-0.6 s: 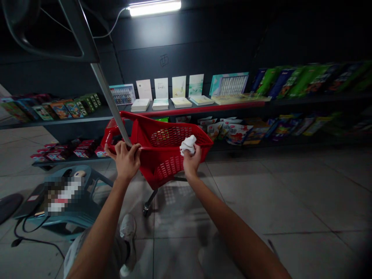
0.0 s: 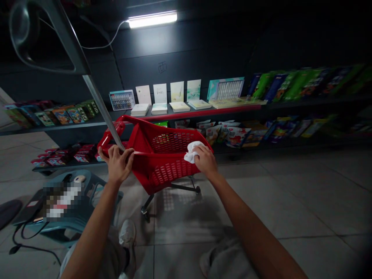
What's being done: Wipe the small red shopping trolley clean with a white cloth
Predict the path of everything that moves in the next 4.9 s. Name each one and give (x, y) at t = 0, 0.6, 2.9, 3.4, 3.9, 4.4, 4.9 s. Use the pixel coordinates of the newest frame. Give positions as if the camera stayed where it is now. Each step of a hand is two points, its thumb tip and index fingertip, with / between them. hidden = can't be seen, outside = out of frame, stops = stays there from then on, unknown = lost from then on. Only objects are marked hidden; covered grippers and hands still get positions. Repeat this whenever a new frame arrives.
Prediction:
small red shopping trolley: (164, 157) (160, 157) (147, 166) (155, 169) (164, 172) (167, 173) (168, 173)
white cloth: (193, 152) (187, 156) (176, 174) (177, 175) (180, 146) (154, 128) (157, 159)
left hand: (133, 155)/(134, 150) (128, 155)/(128, 148) (132, 165)/(120, 156) unknown
right hand: (198, 155)/(193, 152) (192, 159)/(187, 158) (187, 179)/(180, 181) (185, 182)/(175, 185) (187, 151)/(178, 148) (157, 133)/(152, 126) (157, 157)/(156, 151)

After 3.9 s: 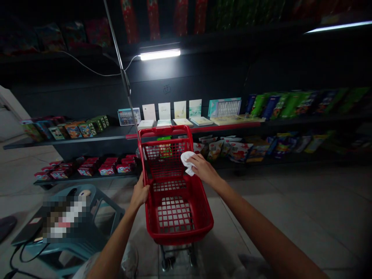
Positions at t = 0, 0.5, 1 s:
white cloth: (188, 161) (162, 143) (164, 174)
left hand: (150, 185)/(146, 169) (154, 189)/(150, 172) (155, 191)/(151, 173)
right hand: (195, 166)/(186, 163) (165, 148)/(161, 142) (163, 172)/(163, 165)

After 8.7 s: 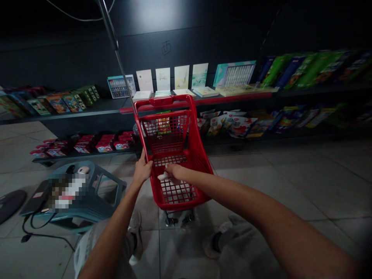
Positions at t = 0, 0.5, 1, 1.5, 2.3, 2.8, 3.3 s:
small red shopping trolley: (172, 155) (171, 156) (172, 157) (173, 158) (174, 155) (174, 153) (179, 146)
white cloth: hidden hidden (195, 190) (189, 155) (185, 186) (201, 134) (155, 172)
left hand: (151, 163)/(146, 146) (149, 163)/(146, 148) (149, 164)/(145, 146) (150, 157)/(147, 145) (191, 203)/(185, 202) (167, 193)/(160, 197) (161, 183)/(155, 186)

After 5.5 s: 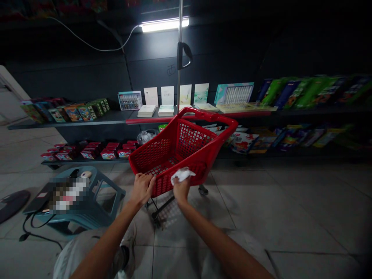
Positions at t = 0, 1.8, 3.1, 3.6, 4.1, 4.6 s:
small red shopping trolley: (177, 155) (171, 156) (171, 153) (170, 153) (170, 153) (170, 158)
white cloth: (182, 174) (199, 177) (208, 162) (211, 157) (214, 150) (218, 141)
left hand: (154, 178)/(152, 187) (141, 172)/(144, 172) (155, 164)/(151, 167) (155, 164)/(151, 167) (152, 163)/(148, 167) (148, 167)/(144, 170)
right hand: (179, 176)/(183, 170) (197, 178)/(197, 175) (205, 163)/(205, 158) unknown

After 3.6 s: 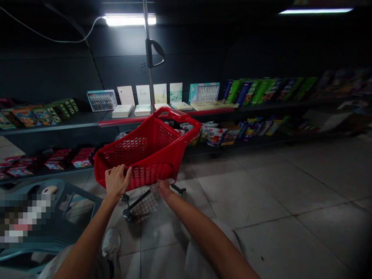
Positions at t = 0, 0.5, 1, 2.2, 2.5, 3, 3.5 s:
small red shopping trolley: (146, 155) (146, 155) (147, 160) (140, 161) (141, 160) (142, 159) (138, 158)
white cloth: (186, 154) (187, 148) (189, 139) (158, 160) (165, 148) (184, 119) (189, 127)
left hand: (131, 169)/(127, 172) (127, 168)/(124, 172) (124, 172)/(120, 176) (151, 180)/(148, 167) (148, 180)/(142, 168) (147, 183)/(139, 170) (143, 181)/(136, 169)

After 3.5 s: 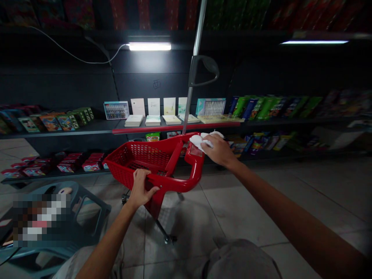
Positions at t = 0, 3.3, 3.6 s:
white cloth: (202, 140) hidden (175, 170)

